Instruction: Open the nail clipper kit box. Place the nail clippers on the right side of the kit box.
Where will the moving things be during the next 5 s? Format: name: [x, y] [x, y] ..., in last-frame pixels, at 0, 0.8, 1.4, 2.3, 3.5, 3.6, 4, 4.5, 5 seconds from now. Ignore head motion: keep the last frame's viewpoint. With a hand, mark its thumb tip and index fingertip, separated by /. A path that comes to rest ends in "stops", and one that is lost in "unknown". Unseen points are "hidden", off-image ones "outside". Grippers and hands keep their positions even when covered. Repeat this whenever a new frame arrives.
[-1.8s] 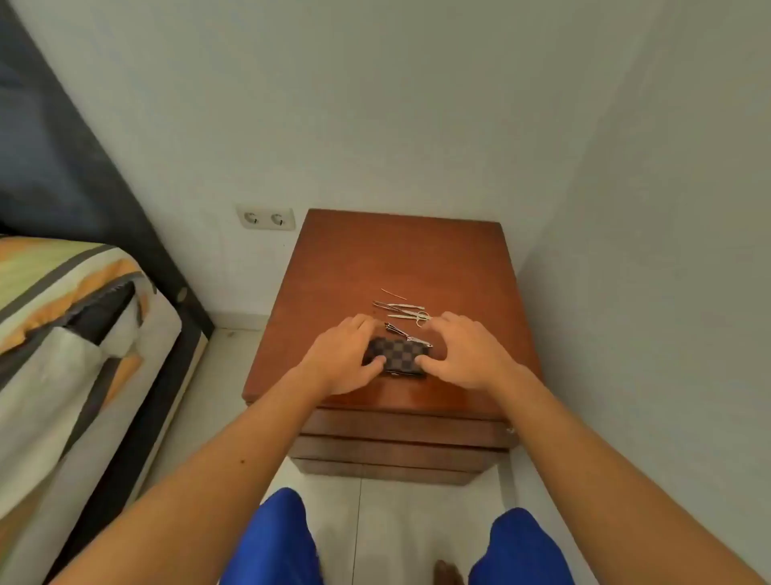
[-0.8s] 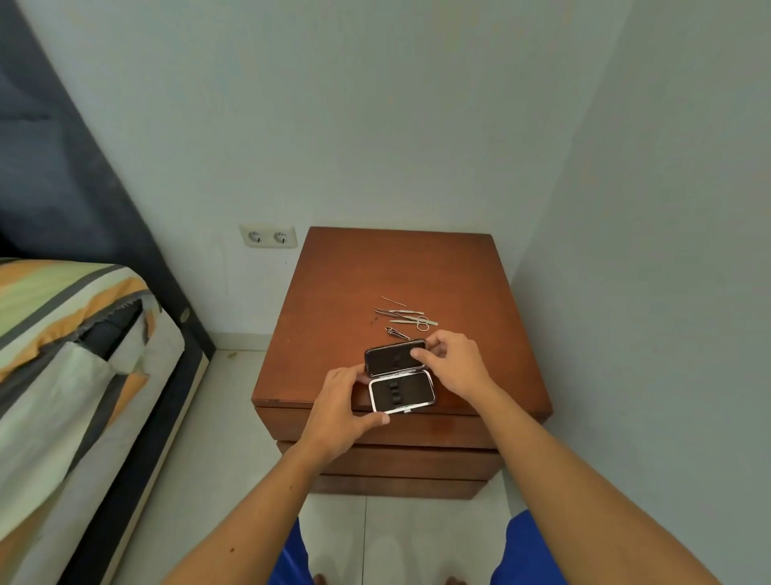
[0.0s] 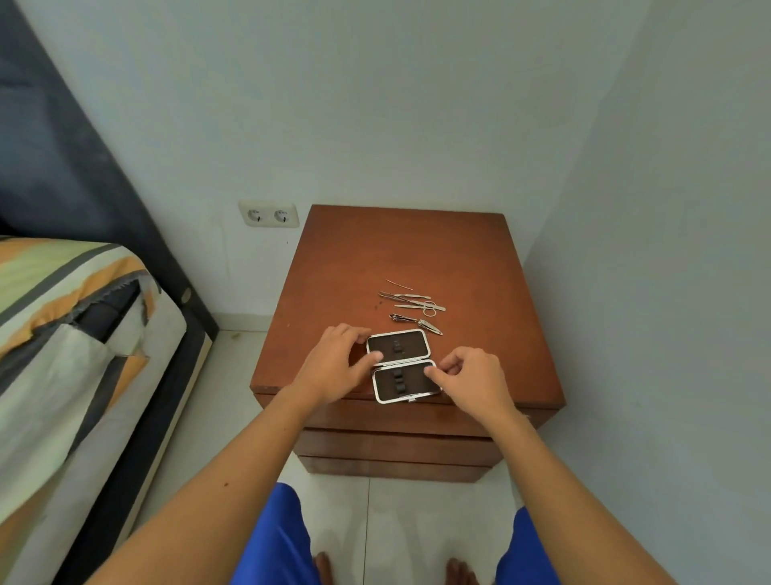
silver nail clipper: [430, 327] [430, 327] [424, 322] [415, 360] [416, 374] stops
slanted silver nail clipper: [402, 318] [402, 318] [402, 318] [402, 318] [409, 317] [421, 328] [431, 357] [430, 367] [431, 373]
left hand: [380, 353]/[370, 330] [381, 381]/[362, 389] [393, 374]/[382, 327] [394, 397]/[379, 325] [394, 399]/[379, 331] stops
right hand: [427, 367]/[439, 371] [423, 338]/[438, 344] [425, 324]/[425, 320] [411, 361]/[415, 349] [406, 325]/[411, 316] [414, 328]/[420, 315] [423, 355]/[431, 345] [429, 381]/[428, 356] [429, 375]/[433, 348]

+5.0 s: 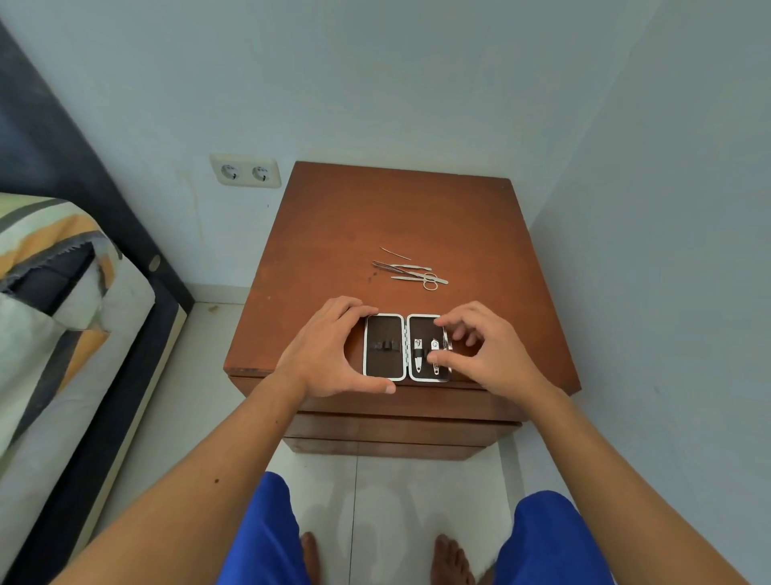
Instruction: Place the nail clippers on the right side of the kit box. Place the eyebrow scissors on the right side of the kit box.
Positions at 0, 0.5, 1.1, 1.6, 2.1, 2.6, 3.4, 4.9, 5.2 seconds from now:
flat metal nail file: [431, 279] [421, 275] [424, 283] [436, 283] [446, 274] [413, 303] [396, 341] [397, 352] [397, 352]
small eyebrow scissors: [422, 280] [422, 280] [422, 280] [422, 280] [422, 280] [422, 280] hidden [426, 306] [428, 294]
right hand: [431, 356]/[437, 326] [429, 284]/[430, 271] [435, 293]/[436, 289] [443, 286]/[445, 289] [460, 276]/[463, 268] [427, 291]/[433, 284] [394, 342]/[393, 318] [435, 310]/[449, 300] [443, 304]/[447, 299]

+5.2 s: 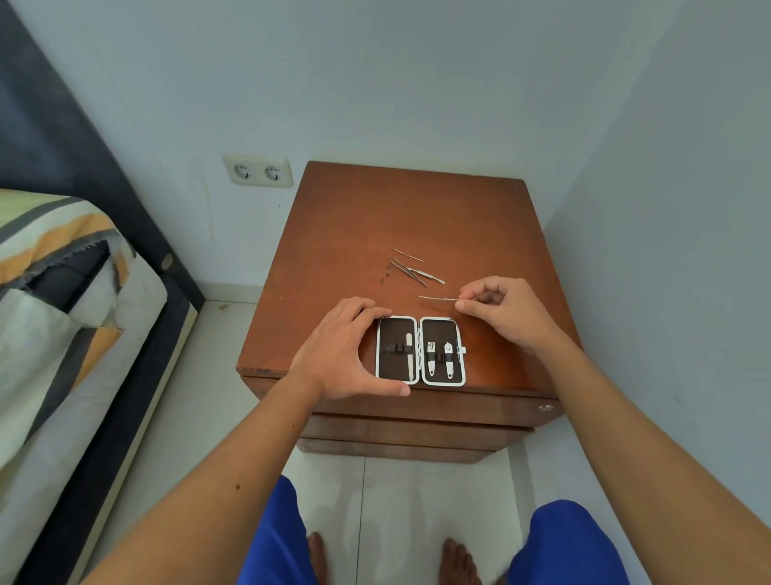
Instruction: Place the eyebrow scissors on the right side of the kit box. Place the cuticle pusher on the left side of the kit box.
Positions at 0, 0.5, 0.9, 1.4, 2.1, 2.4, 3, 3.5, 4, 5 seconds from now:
small eyebrow scissors: [448, 299] [458, 284] [453, 296] [445, 294] [442, 311] [442, 322] [441, 342] [441, 347] [440, 344] [436, 339]
right hand: [456, 307]/[461, 302] [466, 306]/[465, 277] [459, 312]/[458, 284] [453, 295]/[455, 280] [438, 305]/[434, 295] [439, 315]/[435, 303] [433, 334]/[426, 315] [432, 369]/[431, 320] [430, 363]/[429, 316] [412, 286]/[414, 283]

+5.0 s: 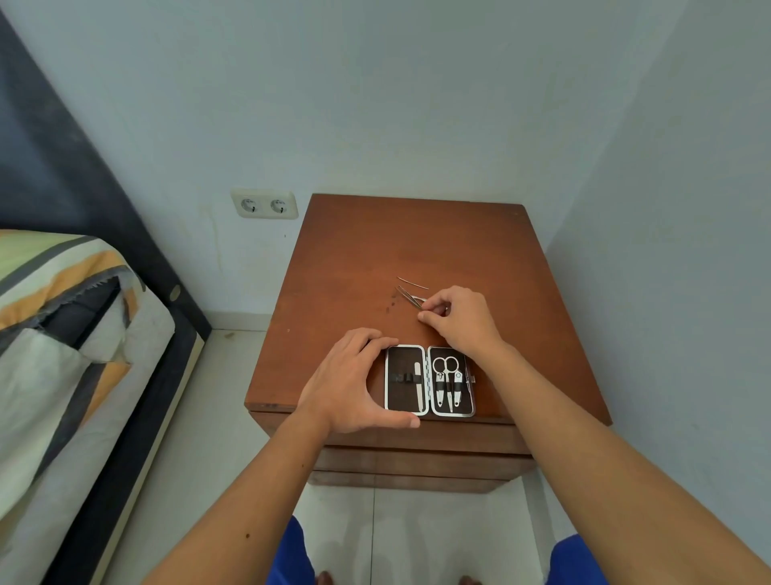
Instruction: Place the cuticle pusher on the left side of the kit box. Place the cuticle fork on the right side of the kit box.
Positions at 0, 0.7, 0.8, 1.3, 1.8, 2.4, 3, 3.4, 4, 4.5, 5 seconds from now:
flat steel cuticle pusher: [412, 300] [425, 294] [426, 292] [423, 336] [412, 357] [411, 366] [411, 378] stops
slim metal cuticle fork: [422, 299] [422, 299] [422, 299] [422, 299] [422, 299] [422, 299] [422, 299] [422, 299] [430, 299] [431, 323] [416, 338]
right hand: [419, 314]/[422, 311] [452, 294]/[450, 284] [454, 291]/[452, 282] [426, 311]/[422, 310] [407, 331]/[406, 328] [402, 383]/[411, 332] [405, 405]/[409, 353] [406, 398]/[410, 353] [443, 299]/[438, 303] [434, 323]/[439, 325] [410, 338]/[425, 322]

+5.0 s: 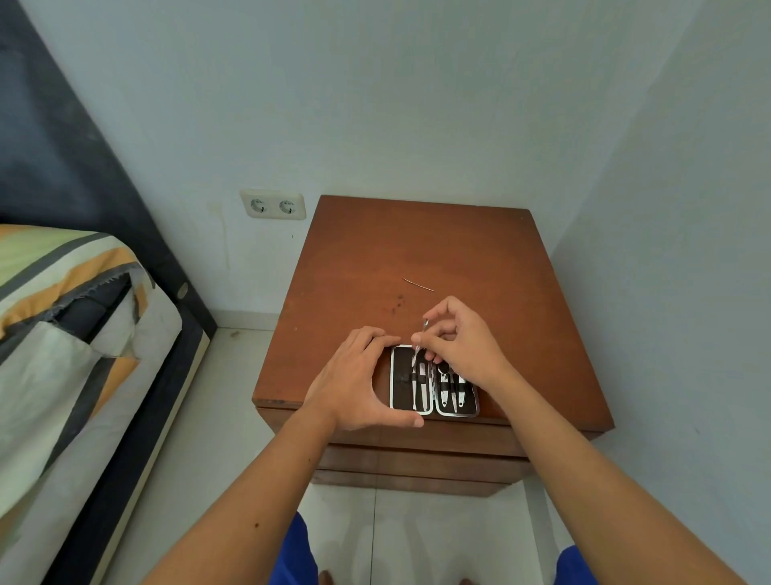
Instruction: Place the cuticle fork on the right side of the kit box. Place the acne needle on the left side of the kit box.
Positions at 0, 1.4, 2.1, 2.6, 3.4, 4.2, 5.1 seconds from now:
slim metal cuticle fork: [420, 338] [398, 366] [398, 380] stops
thin acne needle: [419, 285] [419, 285] [419, 285] [419, 285] [443, 308] [413, 344] [406, 360]
right hand: [413, 338]/[428, 323] [396, 384]/[397, 344] [414, 338]/[415, 323] [431, 285]/[432, 293] [460, 308]/[454, 309] [420, 326]/[417, 326] [406, 348]/[402, 338]

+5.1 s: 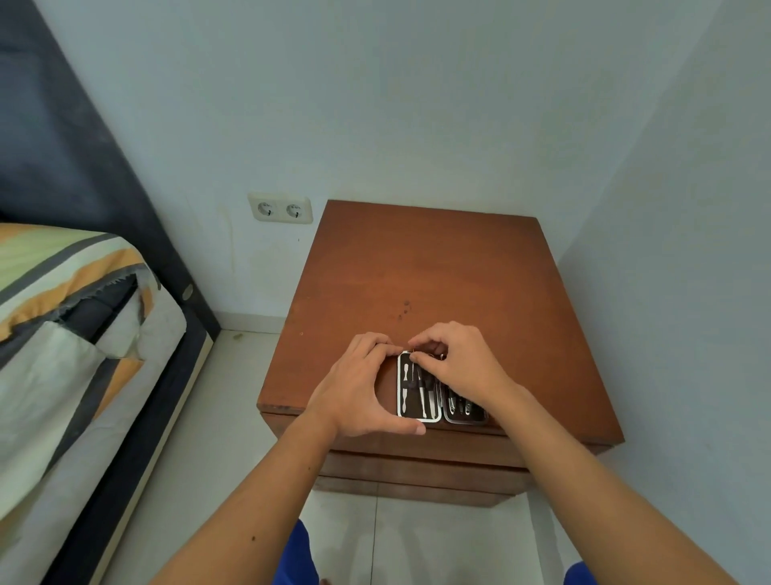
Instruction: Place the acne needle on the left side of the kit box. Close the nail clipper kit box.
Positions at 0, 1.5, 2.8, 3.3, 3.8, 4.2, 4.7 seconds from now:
checkered manicure kit case: [440, 387] [438, 386] [442, 382] [440, 384] [439, 381] [444, 402] [443, 404]
thin acne needle: [412, 368] [414, 384] [431, 358] [431, 358] [431, 358] hidden hidden
left hand: [426, 427]/[402, 346] [428, 427]/[403, 344] [401, 373]/[400, 345] [397, 370]/[399, 347] [395, 363]/[403, 349] [408, 374]/[408, 377] [414, 413]/[410, 381]
right hand: [413, 356]/[408, 345] [422, 407]/[415, 352] [465, 417]/[484, 407] [464, 422]/[484, 412] [467, 369]/[467, 351] [483, 378]/[484, 381] [465, 419]/[464, 385]

